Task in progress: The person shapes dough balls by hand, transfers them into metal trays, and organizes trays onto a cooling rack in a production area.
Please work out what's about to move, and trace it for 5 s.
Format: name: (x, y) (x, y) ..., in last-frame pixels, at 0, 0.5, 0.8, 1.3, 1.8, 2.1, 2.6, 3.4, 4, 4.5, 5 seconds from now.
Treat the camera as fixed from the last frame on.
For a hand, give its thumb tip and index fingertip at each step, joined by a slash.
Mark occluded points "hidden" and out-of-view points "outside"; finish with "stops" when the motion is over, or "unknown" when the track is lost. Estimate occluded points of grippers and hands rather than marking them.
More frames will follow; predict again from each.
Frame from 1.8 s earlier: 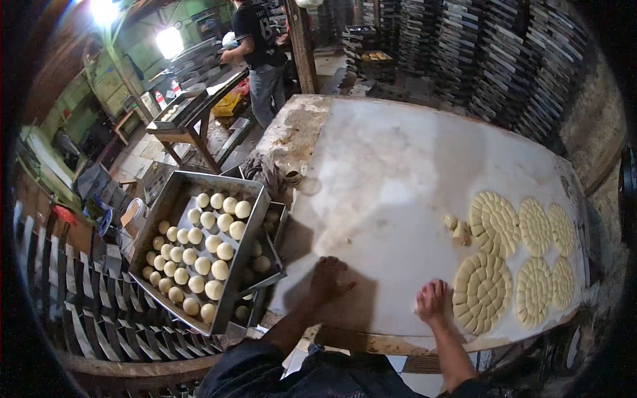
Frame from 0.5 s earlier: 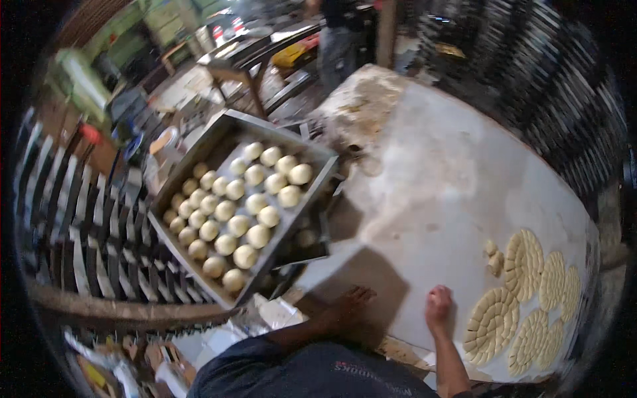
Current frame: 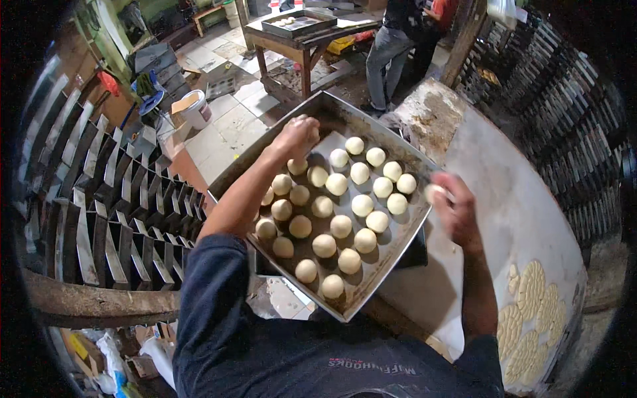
dough ball: (435, 194) (415, 185) hidden hidden hidden hidden hidden hidden hidden hidden hidden
dough ball: (514, 279) (514, 279) (514, 279) (510, 283) (478, 290) (488, 302) (488, 302) (438, 296) (414, 268) (415, 267) (410, 265)
dough ball: hidden hidden hidden hidden hidden hidden (482, 296) (454, 318) (465, 318) (467, 309) (476, 297)
small dough piece: (516, 296) (516, 296) (516, 296) (514, 293) (484, 301) (471, 277) stops
left hand: (323, 140)/(326, 128) (356, 134)/(365, 108) (496, 184)/(511, 170) (503, 285)/(522, 275) (454, 286)/(452, 282) (422, 295)/(419, 293) (454, 290)/(458, 274) (447, 302)/(448, 294) (438, 283)/(436, 278) (433, 276)/(432, 271) (432, 278)/(435, 271)
right hand: (442, 198)/(441, 185) (416, 200)/(418, 193) (462, 277)/(464, 277) (459, 334)/(460, 336) (467, 300)/(482, 292) (469, 297)/(477, 305) (475, 287)/(482, 284) (452, 318)/(463, 314) (460, 314)/(466, 315) (461, 308)/(464, 305) (474, 294)/(475, 295)

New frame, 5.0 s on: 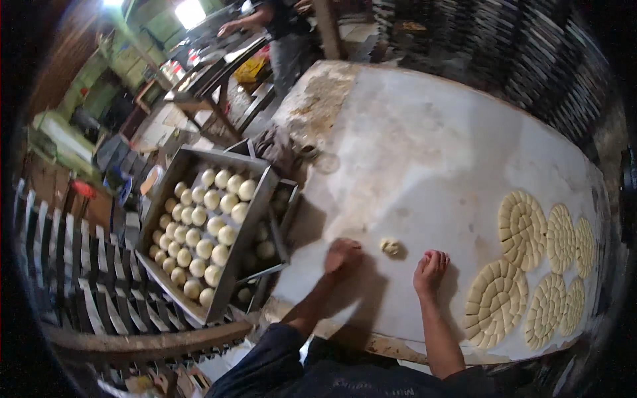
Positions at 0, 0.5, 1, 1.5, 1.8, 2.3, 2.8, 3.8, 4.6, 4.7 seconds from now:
dough ball: (344, 255) (266, 274) (209, 172) hidden hidden hidden hidden hidden hidden hidden
dough ball: (428, 265) (426, 254) (197, 164) hidden hidden hidden hidden hidden hidden hidden
small dough piece: (390, 247) (390, 247) (386, 251) (382, 255) (396, 303) (411, 294) (439, 287) (407, 324) (404, 296) (410, 298)
small dough piece: hidden hidden hidden hidden (497, 212) (487, 231) (352, 285) (338, 302) (341, 285) (339, 292)
left hand: (359, 263)/(360, 254) (214, 278)/(228, 249) (198, 179)/(201, 169) (306, 115)/(317, 93) (443, 227)/(445, 221) (482, 226)/(466, 215) (357, 275)/(360, 270) (351, 298)/(352, 290) (345, 273)/(350, 271) (344, 286)/(350, 279)
right hand: (424, 261)/(426, 262) (425, 244)/(423, 250) (194, 172)/(194, 162) (386, 255)/(384, 246) (398, 305)/(401, 299) (415, 299)/(419, 296) (440, 279)/(450, 278) (401, 322)/(405, 319) (398, 292)/(400, 290) (405, 293)/(407, 292)

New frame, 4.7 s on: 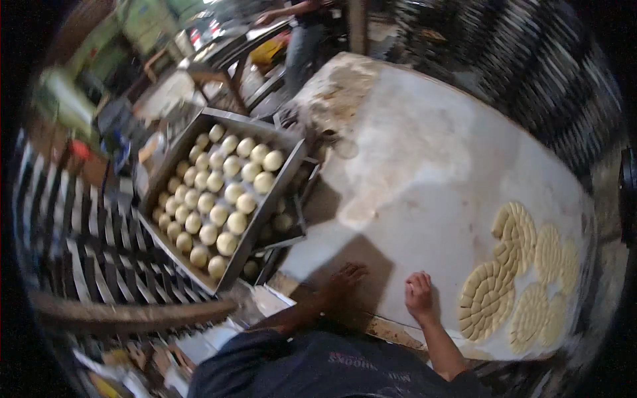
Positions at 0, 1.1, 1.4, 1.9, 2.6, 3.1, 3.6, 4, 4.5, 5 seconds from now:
browned metal tray of dough balls: (221, 197) (221, 197) (213, 194) (249, 215) (379, 83) (385, 107) (379, 135) stops
grey metal tray of dough balls: (282, 221) (282, 221) (282, 221) (282, 221) (282, 221) (248, 211) (236, 201) (345, 118) (396, 96) (383, 114)
left hand: (352, 271)/(358, 265) (146, 237)/(138, 235) (198, 270)/(181, 258) (180, 303)/(172, 287) (145, 153)/(135, 126) (180, 257)/(175, 248) (157, 265)/(160, 266) (250, 148)/(256, 139) (347, 107)/(344, 104) (198, 171)/(181, 156)
right hand: (411, 283)/(412, 282) (292, 137)/(298, 121) (317, 141)/(319, 143) (343, 232)/(330, 212) (430, 123)/(428, 122) (413, 152)/(416, 151) (308, 236)/(308, 212) (430, 188)/(418, 190) (465, 140)/(463, 144) (364, 229)/(370, 213)

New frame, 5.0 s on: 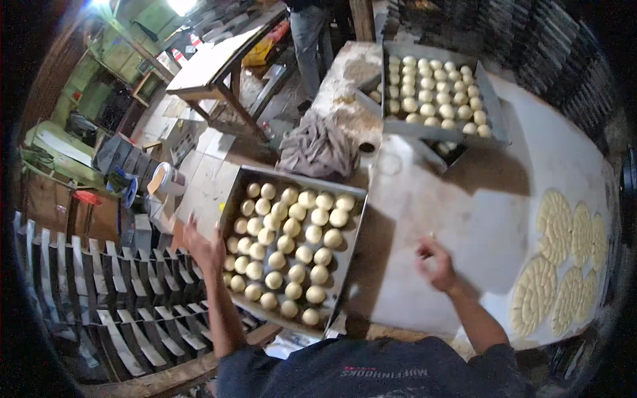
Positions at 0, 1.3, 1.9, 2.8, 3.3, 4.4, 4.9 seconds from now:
metal tray of dough balls: (289, 247) (426, 86) (430, 76) stops
metal tray with dark circular marks: hidden hidden hidden hidden (104, 374) (86, 344) (76, 338)
left hand: (222, 226)/(197, 213) (382, 97)/(370, 96) (283, 169)/(272, 158) (282, 377)/(277, 379) (151, 385)/outside (154, 385)/(158, 397) (153, 385)/outside
right hand: (423, 255)/(425, 235) (481, 123)/(491, 110) (447, 199)/(469, 180) (443, 205)/(445, 196) (220, 294)/(212, 287) (85, 351)/(76, 335) (64, 336)/(48, 308)

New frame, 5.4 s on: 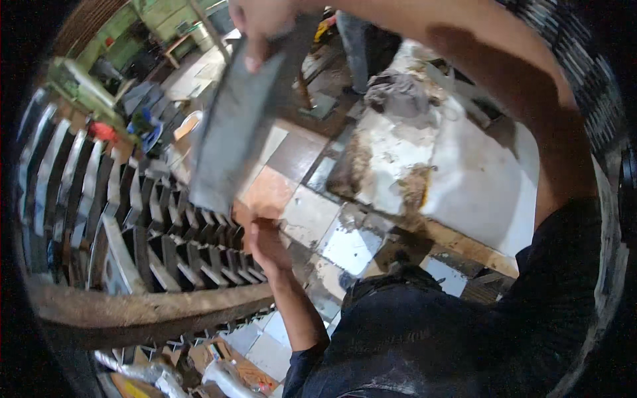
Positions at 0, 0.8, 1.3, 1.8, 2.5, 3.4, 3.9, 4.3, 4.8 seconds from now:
metal tray with dark circular marks: (244, 114) (376, 172) (396, 154) stops
dough ball: hidden hidden hidden hidden (529, 178) (468, 219) (468, 199) (452, 213) (454, 204)
dough ball: hidden hidden hidden hidden (528, 189) (489, 228) (515, 233) (511, 237) (512, 221)
left hand: (246, 228)/(256, 214) (318, 233)/(318, 238) (414, 214)/(385, 206) (508, 226)/(508, 210) (535, 176)/(528, 169) (473, 218)/(469, 201) (477, 202)/(474, 193) (463, 216)/(461, 211) (460, 207)/(459, 203)
right hand: (258, 83)/(251, 39) (437, 198)/(437, 186) (459, 225)/(462, 214) (550, 267)/(551, 268) (546, 278)/(546, 281) (491, 224)/(496, 221) (511, 229)/(514, 228) (507, 234)/(508, 231) (506, 217)/(507, 215)

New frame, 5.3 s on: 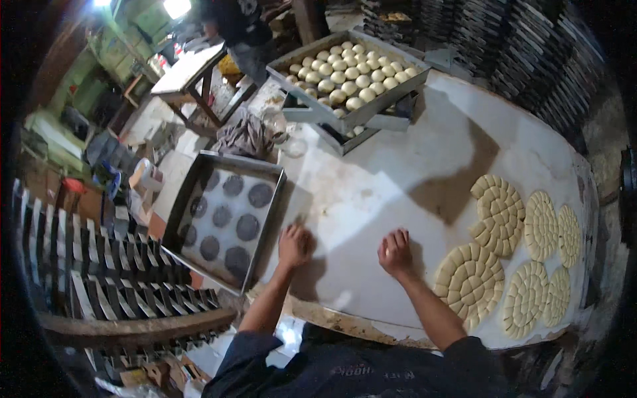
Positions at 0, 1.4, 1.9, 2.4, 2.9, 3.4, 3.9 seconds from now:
dough ball: (296, 242) (243, 258) stops
dough ball: (392, 250) (235, 273) stops
small dough piece: hidden (483, 232) (472, 225) (378, 260) (304, 280) (355, 260) (344, 254)
small dough piece: hidden hidden (464, 227) (381, 259) (384, 288) (369, 283) (368, 285)
left hand: (307, 244)/(305, 237) (370, 257)/(372, 230) (469, 224)/(457, 214) (373, 247)/(377, 242) (323, 277)/(322, 268) (365, 262)/(363, 256) (343, 255)/(346, 248)
right hand: (377, 248)/(380, 243) (471, 323)/(474, 325) (467, 328)/(470, 328) (433, 307)/(439, 305) (377, 284)/(384, 283) (363, 289)/(372, 282) (366, 284)/(369, 280)

